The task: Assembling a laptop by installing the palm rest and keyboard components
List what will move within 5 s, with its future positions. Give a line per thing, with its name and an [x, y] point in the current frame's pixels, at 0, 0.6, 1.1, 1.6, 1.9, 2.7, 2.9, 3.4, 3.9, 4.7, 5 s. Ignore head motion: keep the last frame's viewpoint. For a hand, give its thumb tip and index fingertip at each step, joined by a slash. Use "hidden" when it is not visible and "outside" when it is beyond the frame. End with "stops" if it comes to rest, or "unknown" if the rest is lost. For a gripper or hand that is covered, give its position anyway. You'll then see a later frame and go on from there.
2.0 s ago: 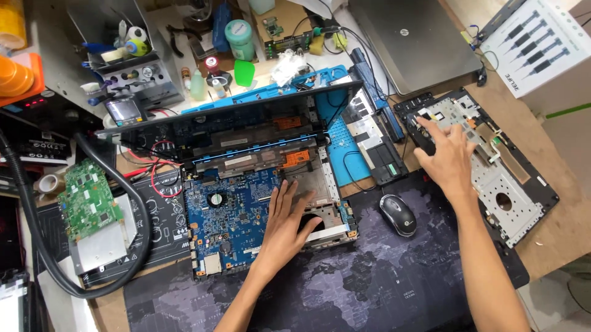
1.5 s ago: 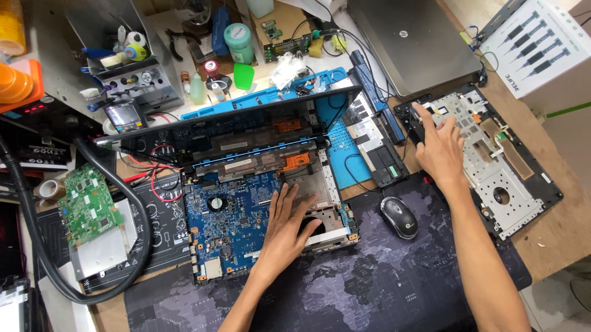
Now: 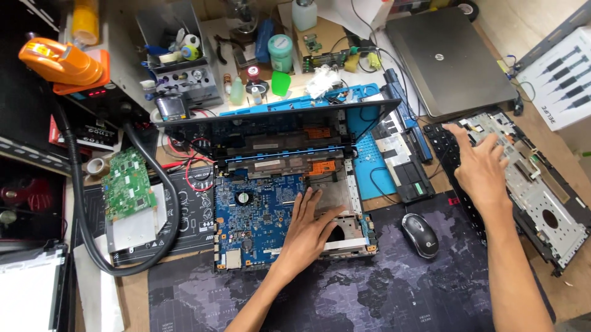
grey laptop palm rest with touchpad: [524, 184] [529, 161] [495, 187] [453, 220] [417, 271] [293, 248] [289, 248] [289, 235] [287, 220] [283, 220] [282, 221]
open Acer laptop with blue motherboard: [286, 180] [286, 180] [286, 180] [286, 180] [286, 180] [286, 180] [286, 180] [286, 180] [286, 180] [286, 180] [278, 161]
left hand: [335, 223]/[344, 206] [336, 223]/[339, 205] [335, 222]/[337, 202] [340, 256]/[331, 200] [313, 268]/[334, 264] [196, 240]/[206, 231] [196, 236]/[199, 229] [213, 221]/[205, 207] [219, 209]/[205, 190] [317, 229]/[302, 195] [316, 229]/[302, 195]
right hand: [478, 168]/[452, 126] [511, 148]/[505, 127] unknown

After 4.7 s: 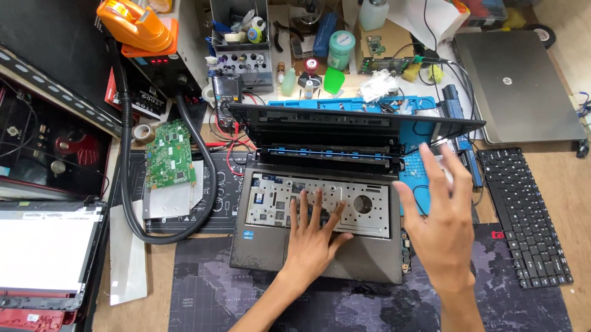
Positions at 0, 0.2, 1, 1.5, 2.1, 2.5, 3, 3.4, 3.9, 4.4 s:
grey laptop palm rest with touchpad: [319, 221] [318, 222] [320, 222] [321, 225] [322, 221] [328, 224] [327, 218] stops
left hand: [352, 236]/[344, 200] [351, 237]/[344, 200] [353, 237]/[347, 201] [303, 220]/[295, 196] [248, 206]/[240, 187] [255, 208]/[248, 187] [254, 201]/[248, 181] [256, 200]/[253, 181] [259, 201]/[255, 179] [262, 195]/[248, 173]
right hand: [397, 186]/[421, 150] [365, 168]/[399, 122] [359, 122]/[395, 77] [381, 224]/[399, 198] [391, 218]/[403, 198] [402, 220]/[412, 200] [398, 213]/[409, 193] [398, 209]/[406, 190] [397, 204]/[406, 188] [414, 144]/[424, 129]

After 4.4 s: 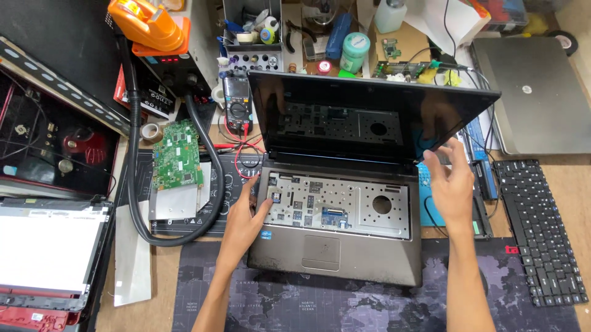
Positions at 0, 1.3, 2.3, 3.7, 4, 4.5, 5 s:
open Acer laptop with blue motherboard: [343, 161] [334, 159] stops
left hand: [270, 198]/[256, 175] [280, 198]/[270, 172] [334, 192]/[327, 167] [254, 172]/[256, 176] [255, 174]/[255, 178] [258, 176]/[254, 182] [259, 187]/[253, 174]
right hand: [430, 152]/[441, 136] [391, 168]/[421, 139] [365, 185]/[370, 162] [404, 160]/[404, 158] [403, 158]/[402, 160] [407, 159]/[404, 162] [407, 159]/[405, 163]

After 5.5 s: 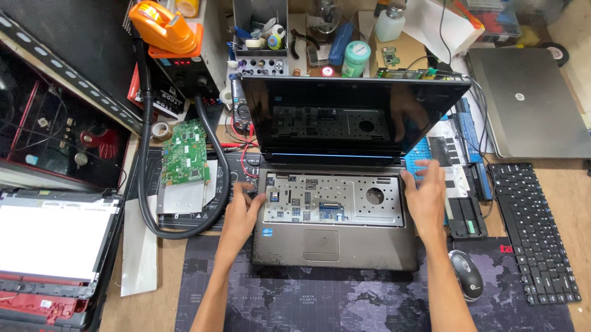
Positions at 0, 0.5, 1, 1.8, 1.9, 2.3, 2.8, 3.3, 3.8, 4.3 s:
grey laptop palm rest with touchpad: [332, 215] [333, 214] [333, 213] [339, 204] [339, 204] [338, 202] [342, 199] stops
open Acer laptop with blue motherboard: [333, 160] [333, 160] [333, 159] [337, 150] stops
left hand: [263, 195]/[253, 193] [266, 234]/[249, 243] [260, 237]/[259, 234] [257, 234]/[253, 220] [257, 233]/[250, 213] [338, 254]/[327, 229] [387, 246]/[389, 242] stops
right hand: [405, 173]/[418, 165] [406, 229]/[412, 233] [410, 231]/[417, 225] [431, 236]/[427, 220] [432, 236]/[430, 219] [435, 234]/[432, 218] [440, 240]/[447, 229] [417, 250]/[422, 241] [421, 245]/[420, 240] [422, 243]/[420, 239]

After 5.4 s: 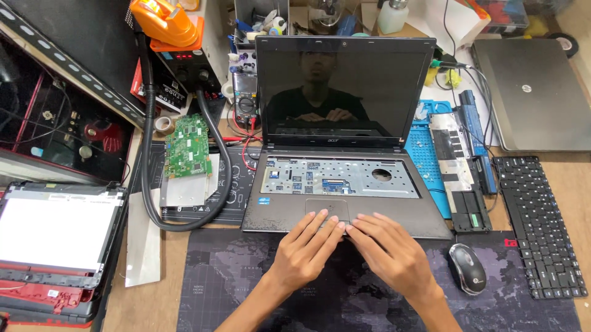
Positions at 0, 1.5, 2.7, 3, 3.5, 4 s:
grey laptop palm rest with touchpad: [342, 192] [340, 190] [341, 190] [340, 195] [336, 206] [333, 206]
left hand: [337, 239]/[341, 227] [276, 226]/[280, 220] [241, 221]/[255, 211] [259, 246]/[260, 217] [289, 216]/[284, 190] [312, 191]/[298, 159]
right hand: [355, 238]/[351, 229] [304, 233]/[300, 227] [302, 232]/[300, 229] [302, 242]/[299, 238] [299, 257]/[300, 245] [296, 260]/[301, 228]

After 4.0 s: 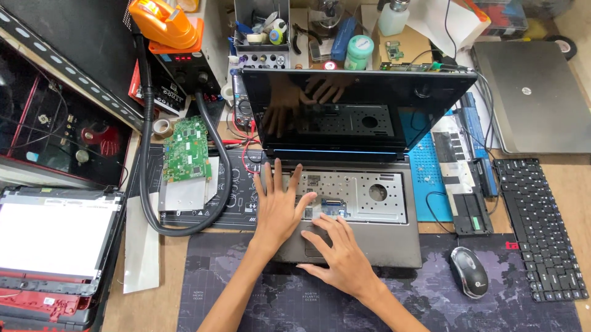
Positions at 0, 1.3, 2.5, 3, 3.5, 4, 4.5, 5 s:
left hand: [314, 196]/[300, 163] [326, 192]/[310, 165] [277, 176]/[275, 163] [268, 174]/[268, 160] [262, 176]/[266, 163] [263, 179]/[264, 166] [262, 178]/[262, 163] [263, 178]/[260, 162]
right hand: [299, 266]/[304, 233] [357, 196]/[365, 170] stops

